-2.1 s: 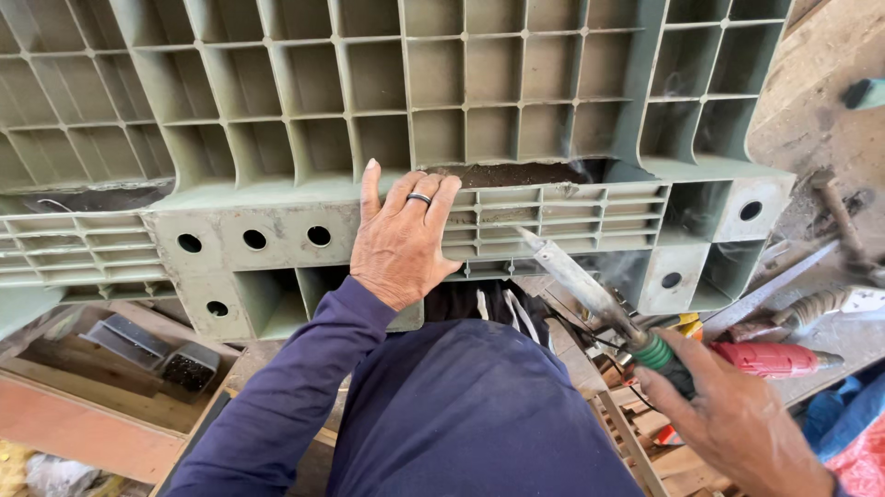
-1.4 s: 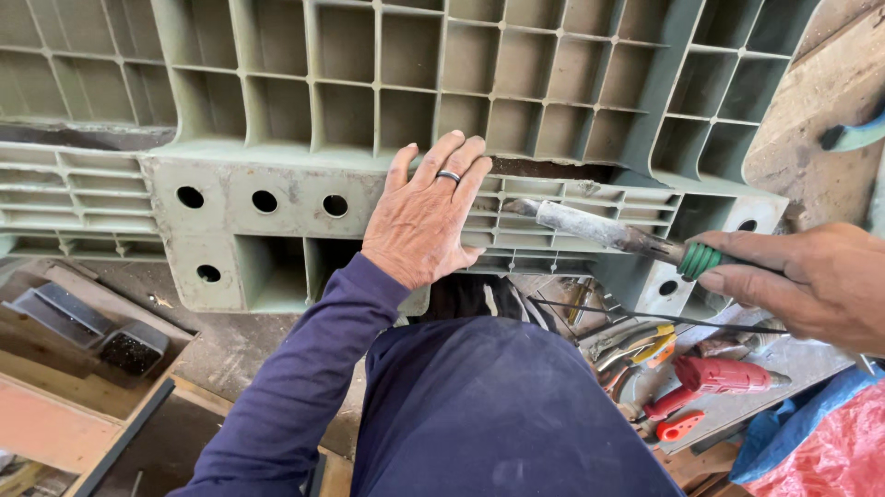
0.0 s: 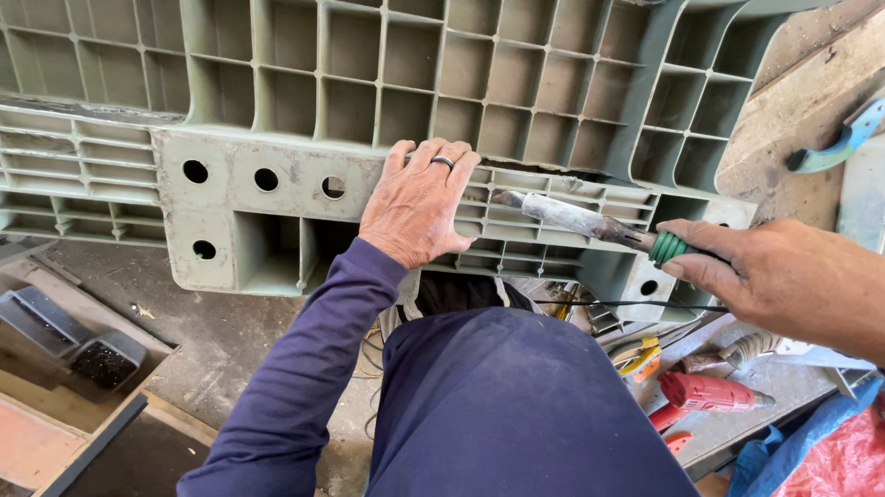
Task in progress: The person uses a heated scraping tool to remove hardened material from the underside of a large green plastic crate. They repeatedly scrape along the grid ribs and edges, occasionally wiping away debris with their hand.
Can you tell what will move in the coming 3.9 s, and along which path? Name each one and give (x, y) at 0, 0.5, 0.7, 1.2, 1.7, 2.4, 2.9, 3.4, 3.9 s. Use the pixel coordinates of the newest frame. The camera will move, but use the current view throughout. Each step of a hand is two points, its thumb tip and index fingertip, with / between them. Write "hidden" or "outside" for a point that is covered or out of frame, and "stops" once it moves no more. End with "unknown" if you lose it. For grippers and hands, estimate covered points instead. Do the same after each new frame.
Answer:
green-handled soldering iron: (625, 235) (634, 239) (623, 235) (611, 259) (584, 255) (570, 253) (570, 260) (574, 262) (596, 255)
left hand: (475, 238)/(481, 145) (469, 240)/(474, 154) (467, 241)/(473, 152) (466, 243)/(461, 149) (453, 250)/(431, 130) (425, 213)/(448, 159) (429, 213)/(452, 166) stops
right hand: (677, 268)/(671, 239) (687, 268)/(675, 247) (681, 265)/(670, 240) (657, 293)/(648, 264) (629, 308)/(626, 260) (623, 288)/(618, 258) (614, 295)/(620, 259) (625, 302)/(634, 259) (649, 297)/(653, 249)

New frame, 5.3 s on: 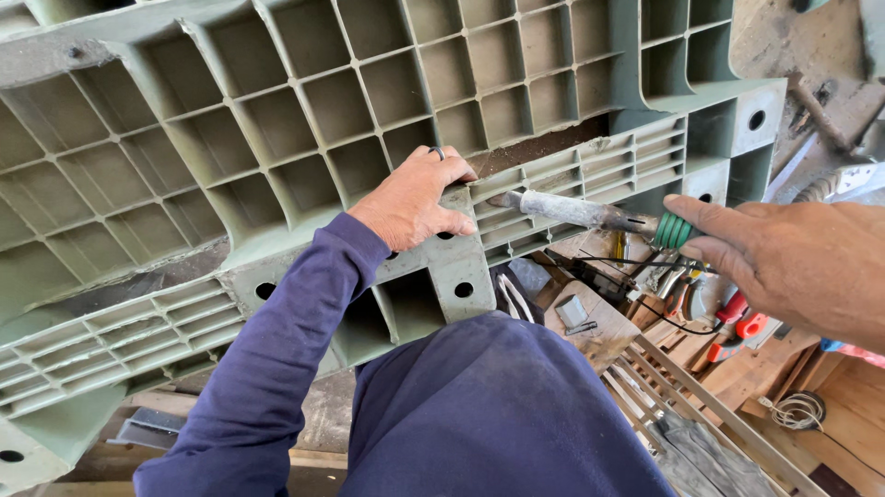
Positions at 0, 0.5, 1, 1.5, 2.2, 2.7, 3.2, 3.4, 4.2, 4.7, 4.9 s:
green-handled soldering iron: (628, 222) (629, 227) (650, 211) (647, 204) (634, 238) (633, 233) (657, 229) (645, 237) (642, 233) (668, 199) (603, 143)
left hand: (487, 232)/(487, 175) (487, 233)/(488, 176) (487, 233)/(487, 175) (483, 233)/(483, 176) (480, 235)/(480, 180) (484, 234)/(484, 178) (485, 234)/(485, 177) (486, 233)/(486, 176) (485, 233)/(484, 176) (480, 220)/(470, 146) (503, 223)/(485, 213)
right hand: (691, 260)/(681, 208) (696, 257)/(677, 215) (723, 240)/(703, 190) (722, 231)/(694, 182) (694, 292)/(683, 226) (698, 284)/(683, 217) (720, 269)/(704, 218) (704, 270)/(690, 219) (705, 267)/(692, 218) (733, 242)/(720, 178) (641, 220)/(646, 158)

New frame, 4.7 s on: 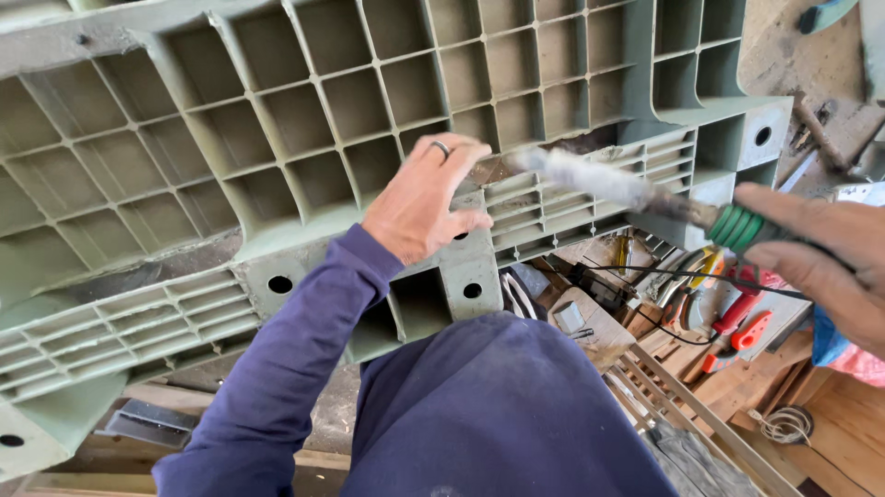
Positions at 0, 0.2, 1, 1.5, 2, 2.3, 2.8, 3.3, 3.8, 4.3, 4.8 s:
green-handled soldering iron: (678, 208) (618, 151) (449, 208) (426, 265) (418, 243) (449, 232) (470, 239) (459, 229) (457, 219) (454, 231) (443, 240)
left hand: (492, 222)/(486, 148) (516, 226)/(497, 216) (463, 287)/(430, 295) (386, 332)/(344, 266) (359, 290)/(344, 217) (379, 268)/(390, 208) (384, 279)/(404, 205) (368, 275)/(399, 196) (362, 253)/(389, 183) (359, 276)/(385, 193) (345, 300)/(368, 218)
right hand: (740, 252)/(729, 190) (653, 227)/(660, 168) (572, 215)/(560, 188) (635, 115)/(633, 95) (643, 123)/(632, 114) (644, 122)/(632, 113) (634, 119)/(626, 114) stops

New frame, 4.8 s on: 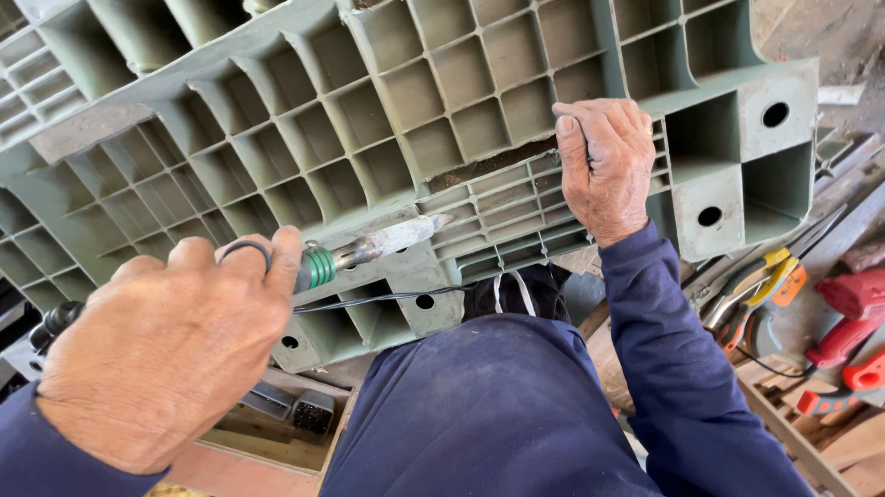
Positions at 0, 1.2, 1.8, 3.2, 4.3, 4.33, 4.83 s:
green-handled soldering iron: (353, 255) (596, 209) (647, 247) (639, 193) (607, 235) (606, 234) (620, 202)
left hand: (241, 309)/(271, 238) (364, 206)/(347, 196) (380, 183)/(372, 171) (388, 28)/outside (387, 26)/(350, 4) (387, 26)/(352, 4) (387, 28)/(355, 13)
right hand: (561, 113)/(557, 107) (604, 270)/(602, 240) (707, 296)/(702, 240) (691, 216)/(682, 158) (658, 284)/(646, 210) (659, 284)/(646, 208) (673, 240)/(670, 175)

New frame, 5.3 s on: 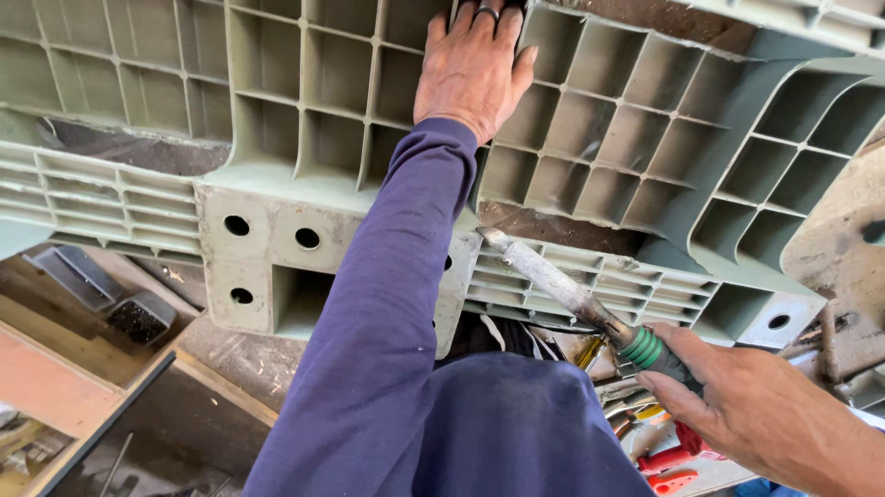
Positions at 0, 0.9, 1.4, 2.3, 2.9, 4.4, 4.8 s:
green-handled soldering iron: (611, 326) (611, 325) (607, 319) (600, 324) (607, 351) (637, 288) (631, 311)
right hand: (651, 381)/(657, 334) (650, 391)/(664, 322) (643, 377)/(658, 331) (622, 387)/(652, 340) (629, 419)/(644, 365) (704, 351)/(700, 279) (684, 378)/(692, 317)

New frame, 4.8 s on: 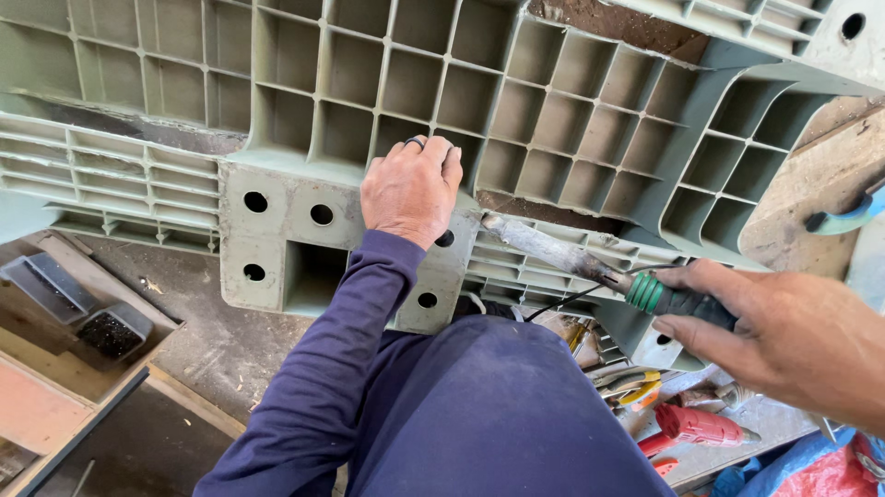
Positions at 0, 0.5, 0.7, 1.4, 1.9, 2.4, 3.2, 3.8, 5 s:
green-handled soldering iron: (611, 277) (608, 301) (604, 310) (566, 346) (538, 362) (558, 351) (573, 334) (603, 316) (597, 318)
left hand: (456, 152)/(441, 162) (459, 154)/(444, 164) (459, 155)/(444, 164) (462, 164)/(449, 170) (462, 168)/(451, 173) (461, 165)/(450, 171) (445, 155)/(440, 120) (451, 158)/(444, 126) (454, 156)/(445, 126)
right hand: (659, 330)/(663, 280) (662, 354)/(659, 324) (651, 356)/(645, 336) (610, 405)/(607, 375) (571, 424)/(575, 389) (595, 415)/(591, 379) (602, 412)/(610, 358) (648, 382)/(644, 334) (641, 398)/(644, 331)

